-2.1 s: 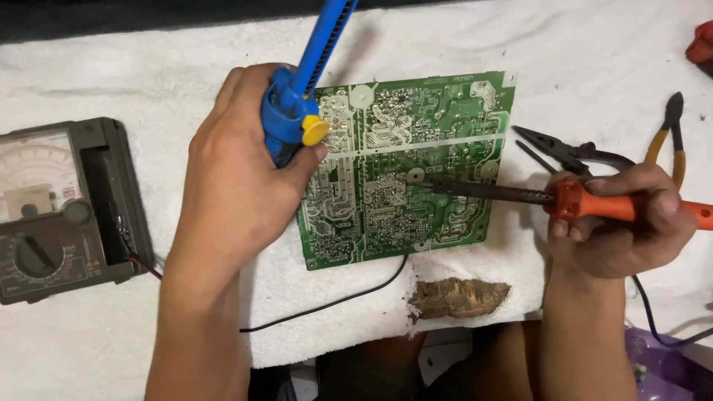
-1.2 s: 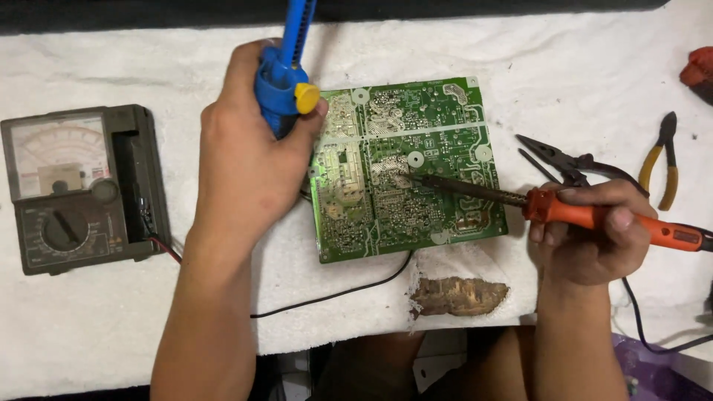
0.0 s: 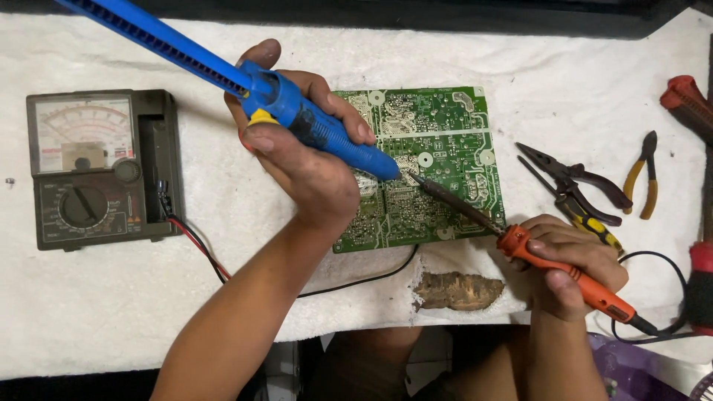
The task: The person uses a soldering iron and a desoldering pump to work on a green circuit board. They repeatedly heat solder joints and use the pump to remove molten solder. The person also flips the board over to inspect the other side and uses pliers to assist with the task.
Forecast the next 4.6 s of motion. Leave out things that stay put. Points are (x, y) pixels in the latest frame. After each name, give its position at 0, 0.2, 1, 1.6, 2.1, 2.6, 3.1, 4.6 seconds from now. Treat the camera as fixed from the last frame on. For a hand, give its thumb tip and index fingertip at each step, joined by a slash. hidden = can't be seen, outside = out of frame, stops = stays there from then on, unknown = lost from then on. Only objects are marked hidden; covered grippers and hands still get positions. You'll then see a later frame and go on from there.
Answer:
blue desoldering pump: (273, 98) (277, 98) (281, 96) (301, 52) (293, 95) (299, 95) (326, 113) (356, 123)
orange-handled soldering iron: (516, 242) (514, 247) (526, 233) (537, 236) (526, 243) stops
left hand: (256, 139)/(280, 54) (262, 143)/(282, 54) (264, 135)/(288, 56) (272, 71)/(296, 15) (264, 121)/(292, 45) (278, 123)/(295, 48) (317, 156)/(320, 66) (361, 167)/(352, 80)
right hand: (547, 271)/(538, 252) (546, 276)/(532, 257) (564, 261)/(546, 241) (575, 257)/(551, 234) (569, 267)/(550, 253) stops

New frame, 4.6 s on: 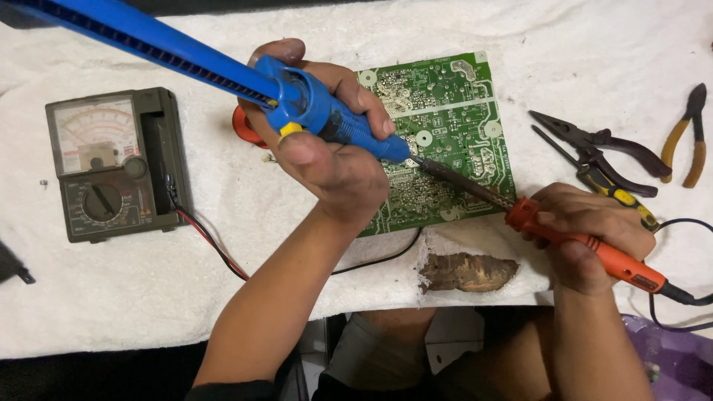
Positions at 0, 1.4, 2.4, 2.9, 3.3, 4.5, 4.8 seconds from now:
blue desoldering pump: (301, 100) outside (360, 71) (364, 76) (362, 77) (353, 74) (352, 75)
orange-handled soldering iron: (525, 215) outside (569, 215) (562, 218) (548, 214) (544, 194) (541, 197)
left hand: (294, 145)/(304, 56) (444, 379)/(442, 325) (369, 117)/(338, 67) (371, 118)/(343, 65) (371, 117)/(339, 66) (368, 116)/(334, 60) (365, 114)/(331, 60)
right hand: (569, 243)/(552, 228) outside (646, 239)/(600, 220) (637, 242)/(602, 225) (617, 237)/(578, 217) (604, 203)/(572, 195) (601, 208)/(566, 198)

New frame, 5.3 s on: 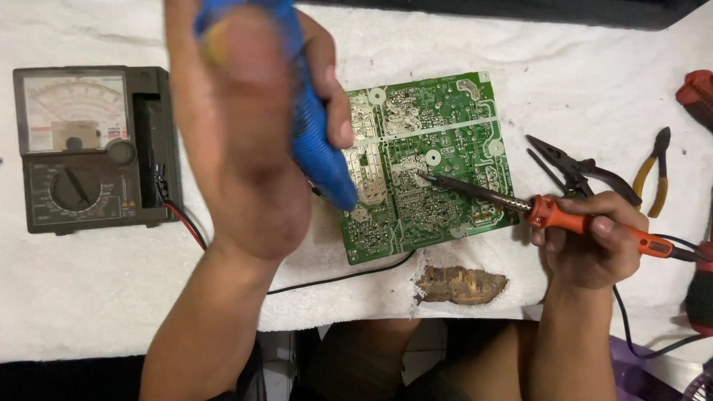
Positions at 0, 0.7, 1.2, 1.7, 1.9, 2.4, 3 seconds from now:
blue desoldering pump: (278, 33) (300, 79) (302, 84) (359, 58) (442, 361) outside (445, 341)
orange-handled soldering iron: (544, 212) (541, 212) (552, 216) (637, 195) (690, 262) outside (607, 258)
left hand: (292, 63)/(316, 57) (258, 107)/(323, 43) (266, 108)/(322, 54) (427, 154)/(411, 123) outside/(432, 349) outside outside/(462, 291)
right hand: (595, 226)/(568, 213) (591, 227)/(567, 213) (616, 229)/(581, 223) outside/(669, 208) outside outside (671, 318)/(622, 249)

